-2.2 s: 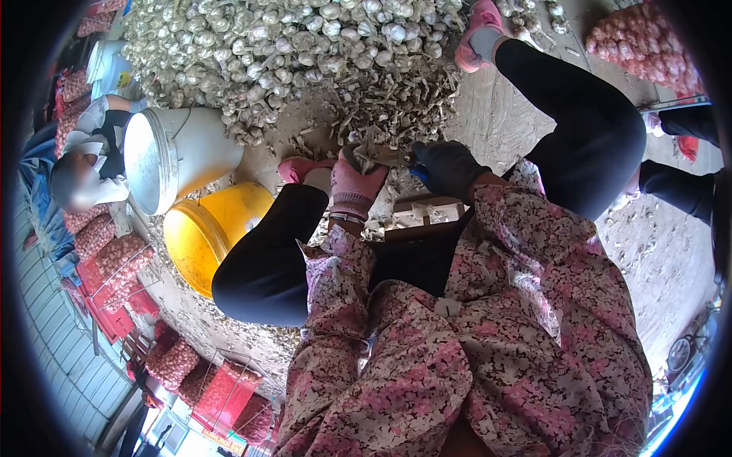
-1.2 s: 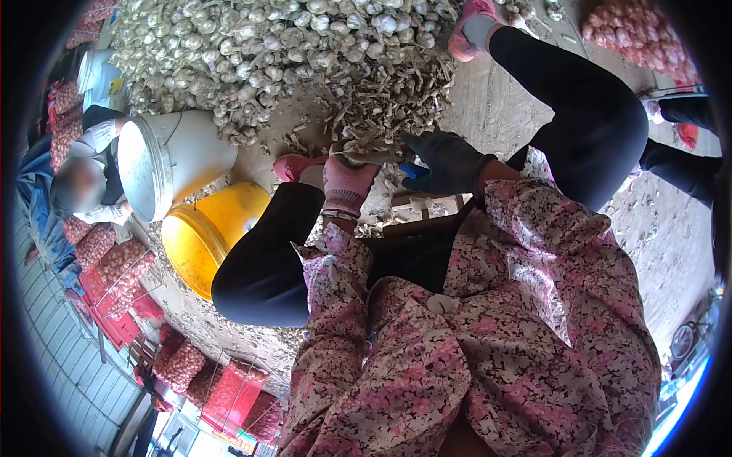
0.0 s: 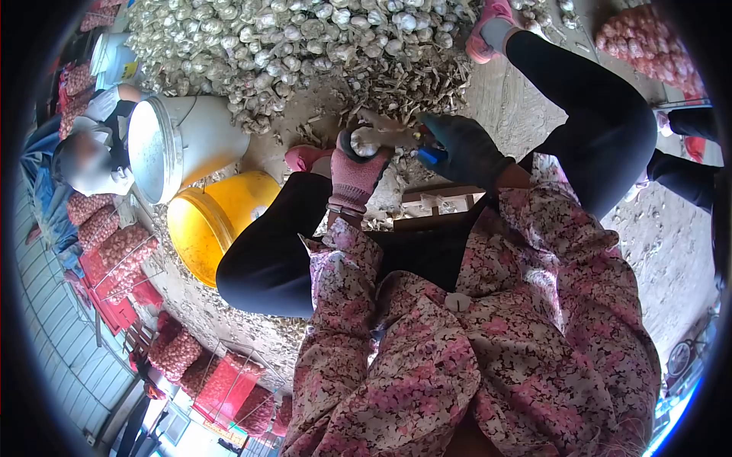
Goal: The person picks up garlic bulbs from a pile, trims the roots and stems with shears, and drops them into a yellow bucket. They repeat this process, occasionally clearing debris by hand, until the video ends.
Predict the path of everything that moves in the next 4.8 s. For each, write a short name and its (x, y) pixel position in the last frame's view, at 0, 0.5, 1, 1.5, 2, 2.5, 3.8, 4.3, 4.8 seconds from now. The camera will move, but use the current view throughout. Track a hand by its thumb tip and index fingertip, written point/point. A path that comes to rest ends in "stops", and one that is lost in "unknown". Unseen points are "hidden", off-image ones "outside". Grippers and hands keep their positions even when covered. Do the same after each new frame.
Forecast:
red and blue handled shears: (414, 142) (416, 125) (426, 109) (411, 88) (410, 109) (408, 128) (418, 138) (424, 143) (434, 108)
garlic bulb: hidden hidden hidden (346, 59) (379, 103) (357, 114) (370, 136) (381, 146) (197, 220)
left hand: (389, 146)/(364, 128) (216, 203)/(223, 194) (339, 66)/(327, 55) (365, 60)/(342, 59) (358, 75)/(388, 85) (375, 120)/(351, 99) (391, 146)/(375, 119) (400, 157)/(390, 135) (209, 209)/(206, 195)
right hand: (423, 152)/(428, 127) (418, 136)/(433, 136) (415, 119)/(430, 115) (408, 106)/(422, 90) (413, 130)/(424, 118) (420, 150)/(424, 100) (432, 149)/(426, 108) (438, 149)/(442, 138) (431, 119)/(442, 122)

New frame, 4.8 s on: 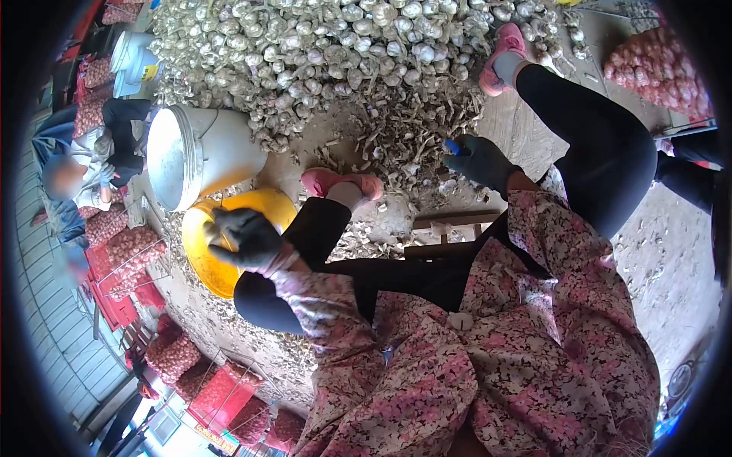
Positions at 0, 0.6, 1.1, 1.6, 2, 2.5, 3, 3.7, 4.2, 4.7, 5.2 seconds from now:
red and blue handled shears: (450, 143) (456, 120) (448, 109) (435, 139) (434, 150) (423, 163) (403, 176) (426, 171) (430, 183) (452, 172) (428, 183)
garlic bulb: hidden hidden (389, 66) (405, 125) (404, 127) (377, 149) (360, 159) (378, 166) (385, 174) (404, 187) (386, 173)
left hand: (232, 226)/(229, 212) (385, 59)/(373, 54) (381, 59)/(384, 65) (397, 114)/(409, 117) (388, 114)/(422, 126) (390, 153)/(373, 137) (367, 167)/(360, 151) (400, 172)/(390, 150) (406, 176)/(395, 159) (426, 199)/(421, 180) (406, 180)/(393, 162)
right hand: (446, 155)/(455, 156) (439, 121)/(439, 131) (436, 122)/(450, 116) (436, 160)/(448, 145) (435, 170)/(444, 152) (432, 174)/(441, 152) (411, 189)/(419, 166) (438, 185)/(438, 153) (440, 201)/(440, 166) (457, 175)/(464, 171) (439, 198)/(438, 159)

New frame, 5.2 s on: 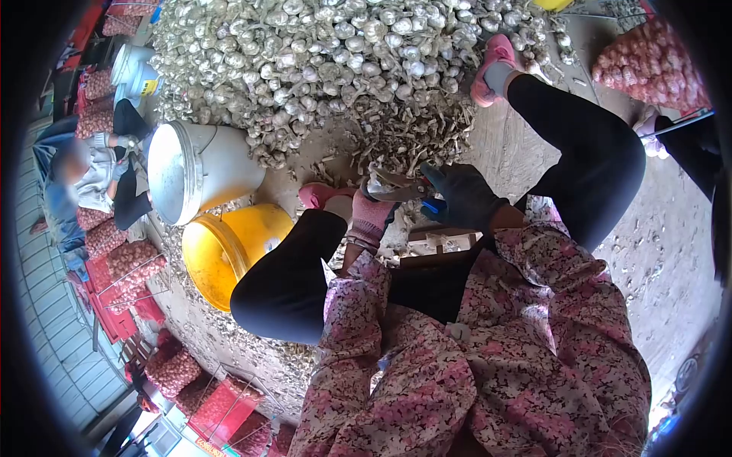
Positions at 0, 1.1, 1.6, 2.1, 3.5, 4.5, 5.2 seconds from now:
red and blue handled shears: (419, 193) (428, 190) (469, 145) (679, 97) (665, 76) hidden hidden
garlic bulb: (379, 185) (389, 190) (446, 124) (416, 185) hidden hidden hidden
left hand: (398, 191)/(385, 174) (405, 193)/(403, 187) (457, 146)/(455, 116) (432, 202)/(433, 188) (385, 194)/(384, 192) (404, 194)/(404, 197) (420, 211)/(418, 210)
right hand: (430, 207)/(428, 169) (447, 198)/(444, 188) (474, 148)/(480, 141) (676, 111)/(650, 75) unknown

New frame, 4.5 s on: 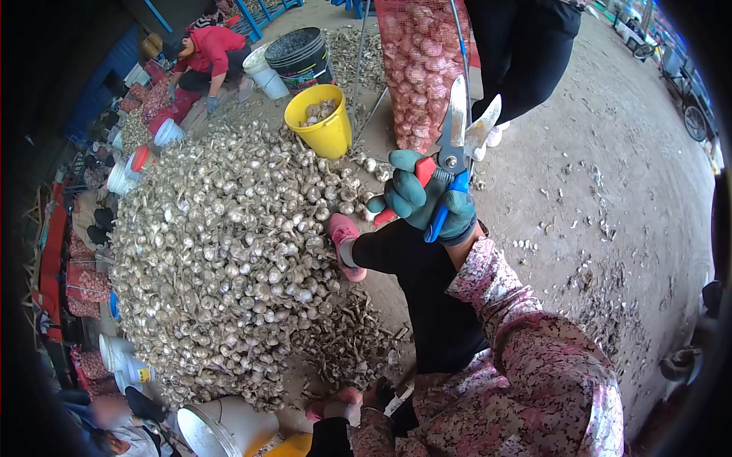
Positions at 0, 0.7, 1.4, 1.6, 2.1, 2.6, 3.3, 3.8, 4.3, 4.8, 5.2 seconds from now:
red and blue handled shears: (451, 162) (290, 97) (225, 60) (222, 57) (239, 52) (257, 124) (313, 315) (309, 324) (303, 343) (340, 374) (359, 372)
garlic bulb: hidden hidden hidden hidden hidden hidden hidden hidden (278, 365) (315, 385) (337, 383)
left hand: (363, 376)/(367, 376) (384, 376)/(386, 375) (391, 373)/(389, 377) (389, 374)/(387, 377) (390, 374)/(385, 375) (368, 372)/(369, 374) (266, 385)/(261, 385) (262, 343)/(249, 340) (286, 362)/(278, 359) (326, 382)/(310, 381) (347, 384)/(323, 383)
right hand: (462, 197)/(389, 157) (298, 116)/(312, 95) (231, 46)/(233, 38) (230, 42)/(233, 31) (245, 40)/(250, 33) (273, 128)/(263, 111) (310, 306)/(311, 323) (310, 335)/(314, 335) (313, 351)/(298, 324) (350, 377)/(338, 357) (371, 374)/(363, 363)

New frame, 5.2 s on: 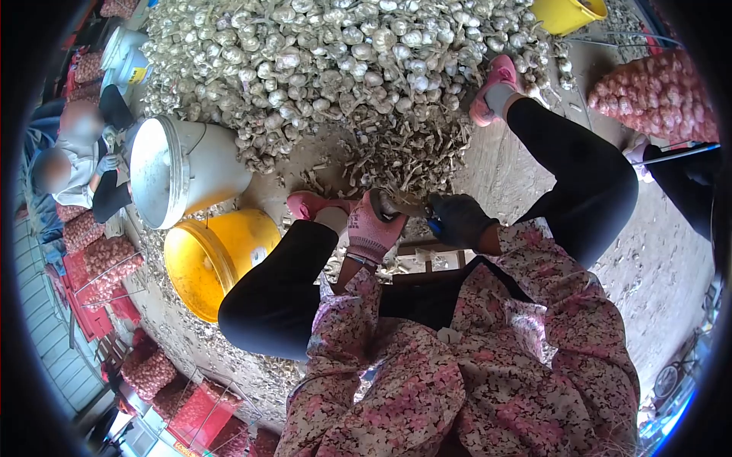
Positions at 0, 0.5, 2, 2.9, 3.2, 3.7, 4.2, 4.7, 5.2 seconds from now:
red and blue handled shears: (423, 211) (436, 196) (430, 219) (428, 210) (423, 214) (429, 219) (424, 213) (422, 224) (425, 213)
garlic bulb: (390, 202) (387, 197) (392, 216) (371, 198) (383, 206) (396, 218) (382, 207) (392, 219) (408, 217)
left hand: (402, 213)/(374, 190) (400, 204)/(390, 189) (409, 231)/(377, 201) (389, 208)/(373, 188) (406, 217)/(379, 195) (414, 228)/(388, 205) (402, 215)/(386, 197) (411, 232)/(387, 205) (425, 228)/(408, 203)
right hand: (435, 224)/(435, 206) (438, 205)/(443, 199) (444, 238)/(444, 214) (430, 228)/(437, 194) (431, 229)/(431, 188) (439, 232)/(439, 215) (430, 231)/(434, 192) (435, 241)/(433, 206) (434, 216)/(440, 210)

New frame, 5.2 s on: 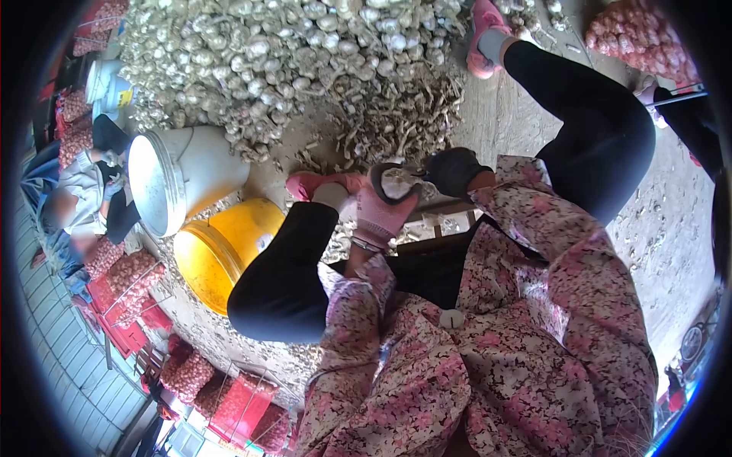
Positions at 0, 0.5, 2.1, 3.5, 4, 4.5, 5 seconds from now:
red and blue handled shears: (421, 176) (443, 136) (425, 146) (400, 127) (409, 149) (418, 155) (418, 156)
garlic bulb: (396, 183) (395, 126) hidden hidden hidden hidden hidden
garlic bulb: hidden hidden hidden (365, 146) (387, 158) (365, 144) (373, 151)
left hand: (416, 192)/(394, 167) (426, 140)/(395, 110) (342, 133)/(334, 121) (323, 118)/(375, 111) (374, 137)/(385, 121) (383, 151)/(358, 129) (392, 163)/(361, 136)
right hand: (431, 178)/(436, 171) (455, 155)/(457, 102) (413, 148)/(417, 161) (397, 148)/(402, 130) (413, 169)/(420, 127) (428, 175)/(432, 126) (435, 171)/(430, 137)

